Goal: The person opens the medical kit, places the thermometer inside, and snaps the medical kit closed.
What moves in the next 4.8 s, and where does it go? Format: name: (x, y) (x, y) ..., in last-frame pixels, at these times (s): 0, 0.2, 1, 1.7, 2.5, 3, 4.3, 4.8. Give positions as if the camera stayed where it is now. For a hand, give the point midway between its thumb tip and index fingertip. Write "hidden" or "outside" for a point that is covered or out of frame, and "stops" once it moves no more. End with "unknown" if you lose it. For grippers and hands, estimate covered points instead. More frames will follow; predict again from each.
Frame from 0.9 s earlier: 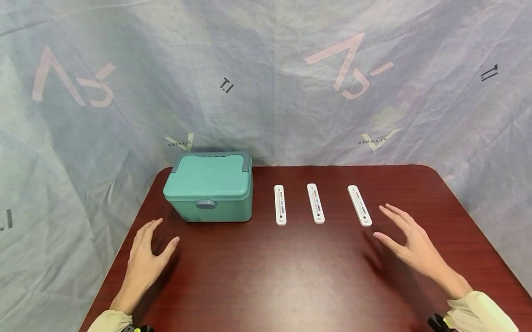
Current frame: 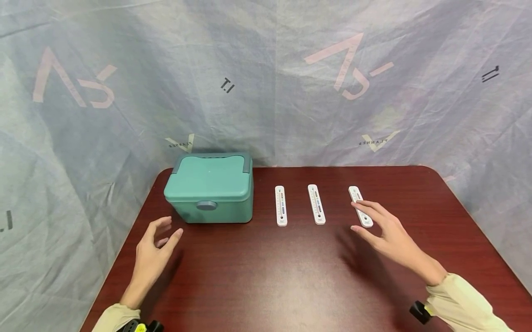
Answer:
left hand: (175, 225) (176, 225) (184, 220) (191, 216) (194, 213) (197, 210) (198, 205) (201, 203)
right hand: (354, 217) (349, 217) (332, 214) (315, 208) (296, 205) (283, 201) (236, 192) (235, 193)

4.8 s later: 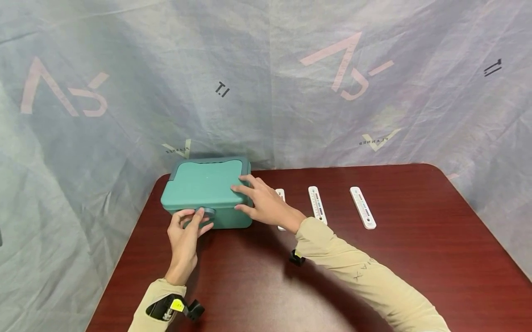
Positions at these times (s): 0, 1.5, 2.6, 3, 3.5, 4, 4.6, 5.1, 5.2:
left hand: (198, 210) (195, 212) (196, 216) (196, 219) (197, 221) (196, 224) (176, 219) (166, 210) (167, 208)

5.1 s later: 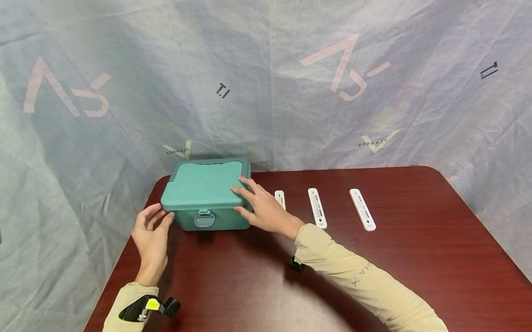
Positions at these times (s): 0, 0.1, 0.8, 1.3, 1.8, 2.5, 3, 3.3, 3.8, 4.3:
left hand: (166, 209) (166, 208) (169, 202) (170, 202) (167, 199) (164, 192) (161, 183) (159, 180) (157, 174) (156, 167)
right hand: (233, 198) (233, 198) (234, 198) (235, 196) (235, 195) (234, 193) (234, 185) (233, 183) (233, 175) (233, 167)

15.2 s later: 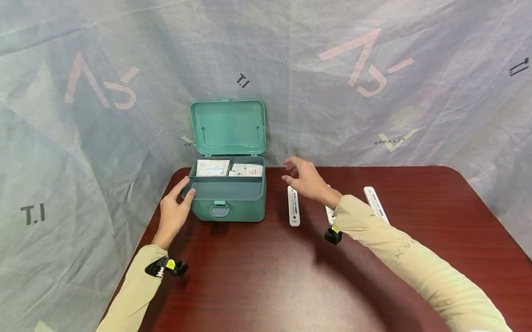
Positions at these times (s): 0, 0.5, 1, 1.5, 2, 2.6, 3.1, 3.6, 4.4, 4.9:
right hand: (284, 170) (285, 178) (290, 183) (293, 189) (295, 196) (294, 203) (292, 207) (293, 212) stops

